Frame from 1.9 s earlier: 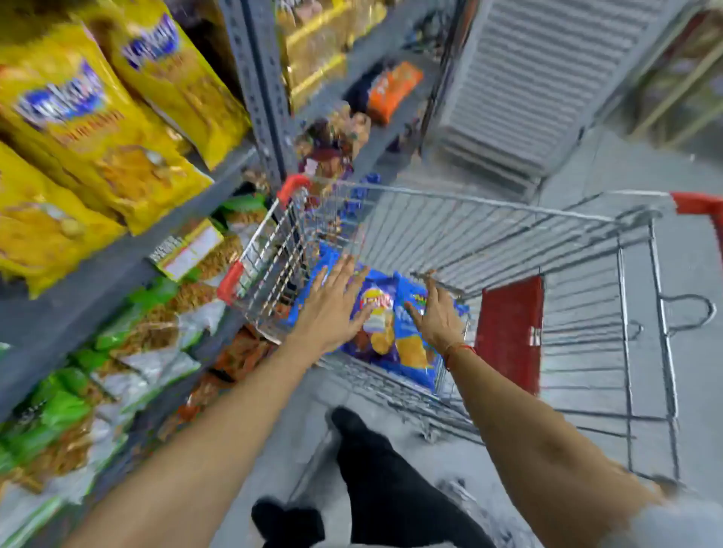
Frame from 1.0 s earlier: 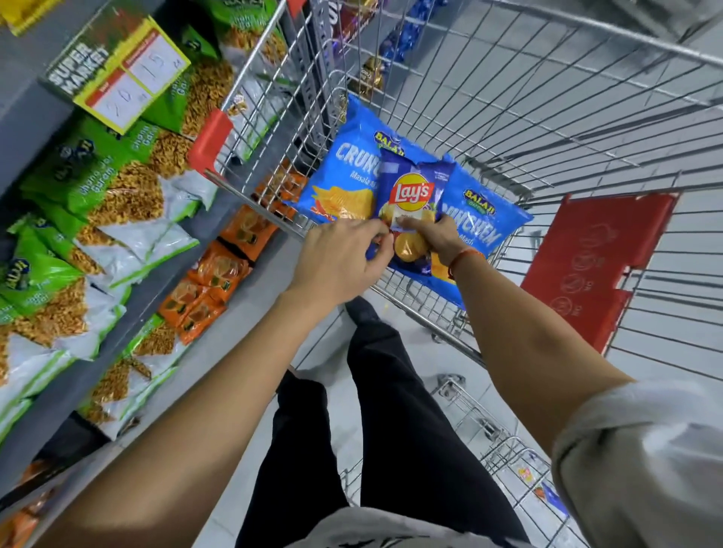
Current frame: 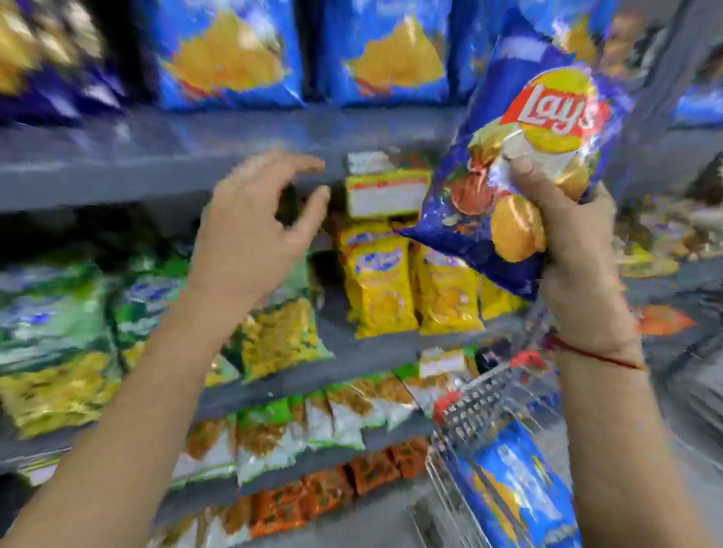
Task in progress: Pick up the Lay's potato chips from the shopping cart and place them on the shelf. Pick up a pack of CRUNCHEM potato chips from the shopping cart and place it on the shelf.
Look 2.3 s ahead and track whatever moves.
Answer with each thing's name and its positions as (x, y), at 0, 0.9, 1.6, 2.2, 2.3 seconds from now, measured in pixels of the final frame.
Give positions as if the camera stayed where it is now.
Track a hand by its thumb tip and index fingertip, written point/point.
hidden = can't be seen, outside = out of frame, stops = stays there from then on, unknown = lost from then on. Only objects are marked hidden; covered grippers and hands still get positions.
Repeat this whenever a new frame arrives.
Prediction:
dark blue Lay's chips bag: (525, 158) outside outside hidden hidden
left hand: (319, 188)/(316, 170) outside (189, 227)/(194, 209) (506, 408)/(495, 411) (502, 415)/(492, 415)
right hand: (509, 168)/(520, 154) outside (263, 115)/(307, 84) (538, 443)/(563, 448) (524, 464)/(549, 474)

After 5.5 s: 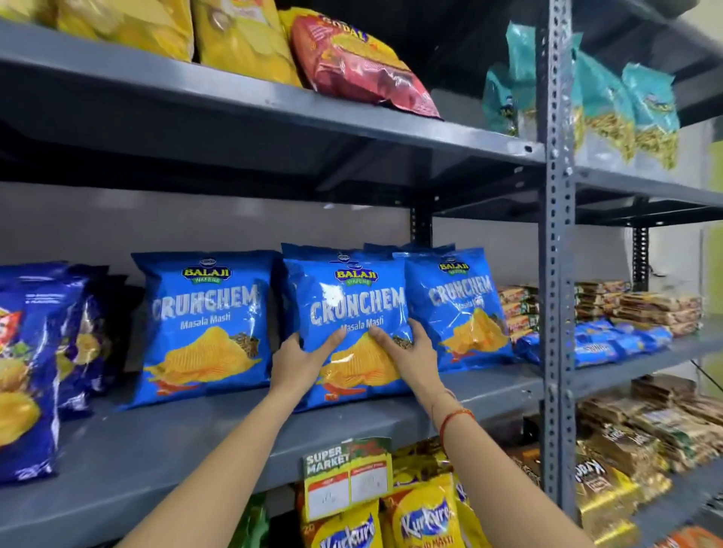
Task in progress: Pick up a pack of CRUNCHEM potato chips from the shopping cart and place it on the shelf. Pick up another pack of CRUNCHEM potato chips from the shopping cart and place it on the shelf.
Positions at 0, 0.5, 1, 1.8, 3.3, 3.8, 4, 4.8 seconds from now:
blue Balaji Crunchem chips bag: (350, 330) (325, 345) stops
blue Balaji Crunchem chips bag: outside outside outside outside outside (464, 356) (333, 309) (197, 336)
left hand: (344, 330)/(327, 336) (355, 343)/(332, 322) outside outside outside (425, 429)/(379, 364) (320, 374)/(275, 331) (192, 368)/(163, 360)
right hand: (369, 325)/(399, 316) (433, 351)/(450, 340) outside outside outside (483, 363)/(491, 348) (367, 312)/(380, 304) (245, 309)/(258, 340)

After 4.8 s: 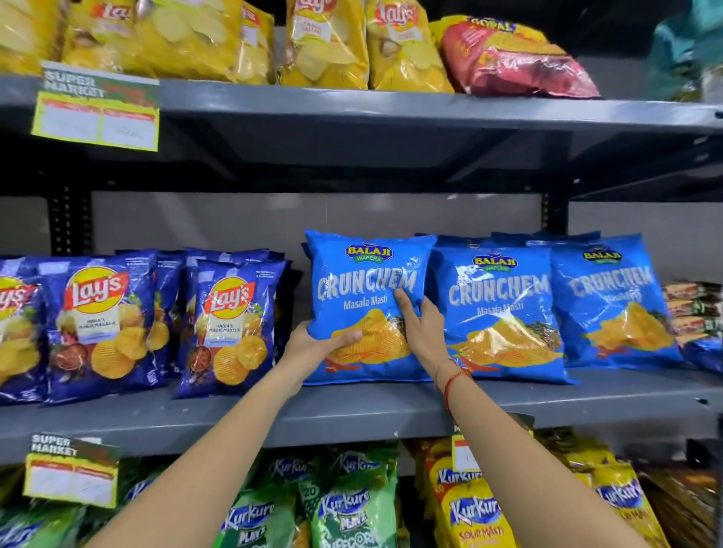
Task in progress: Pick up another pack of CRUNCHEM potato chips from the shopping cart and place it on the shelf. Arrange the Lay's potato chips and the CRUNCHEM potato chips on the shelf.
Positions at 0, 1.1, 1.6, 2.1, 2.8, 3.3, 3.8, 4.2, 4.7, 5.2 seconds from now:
dark blue Lay's chips bag: (232, 328) (232, 328) (227, 324) (209, 317) stops
blue Balaji Crunchem chips bag: (497, 314) (497, 314) (497, 314) (497, 314) (497, 314) (497, 314) (497, 314) (497, 314) (497, 314) (514, 314)
left hand: (359, 333)/(336, 325) (262, 379)/(250, 366) (202, 418)/(170, 420) (201, 421)/(173, 409) (204, 408)/(178, 397) (328, 329)/(306, 309) (357, 348)/(323, 320) (362, 345)/(331, 314) (364, 331)/(306, 302) (502, 329)/(439, 297)
right hand: (397, 289)/(407, 316) (290, 315)/(312, 306) (221, 357)/(240, 341) (193, 355)/(233, 334) (277, 303)/(303, 292) (401, 311)/(425, 307) (368, 304)/(397, 298) (372, 305)/(394, 296) (376, 308)/(430, 284) (519, 306)/(565, 289)

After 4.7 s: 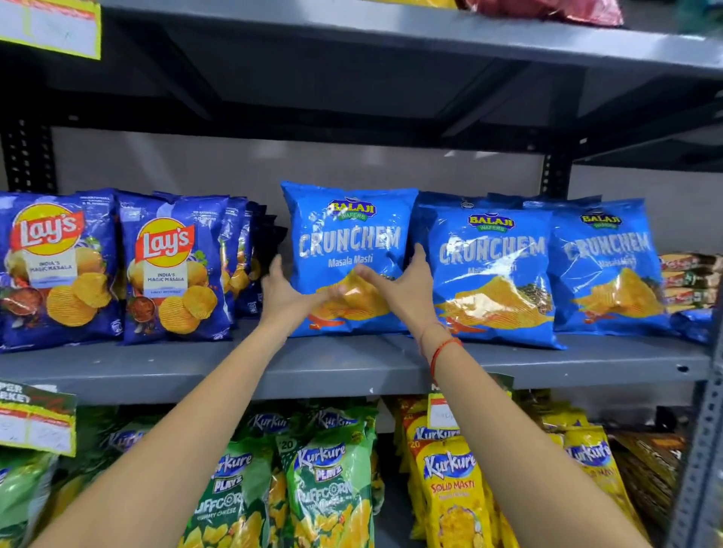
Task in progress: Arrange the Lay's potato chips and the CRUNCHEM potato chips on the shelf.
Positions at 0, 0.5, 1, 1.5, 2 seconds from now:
left hand: (344, 287)/(283, 256) (489, 289)/(425, 255) (492, 321)/(436, 283) (490, 317)/(432, 272) (491, 315)/(423, 275)
right hand: (357, 264)/(416, 241) (508, 266)/(557, 251) (507, 290)/(513, 273) (507, 288)/(515, 271) (539, 262)/(576, 238)

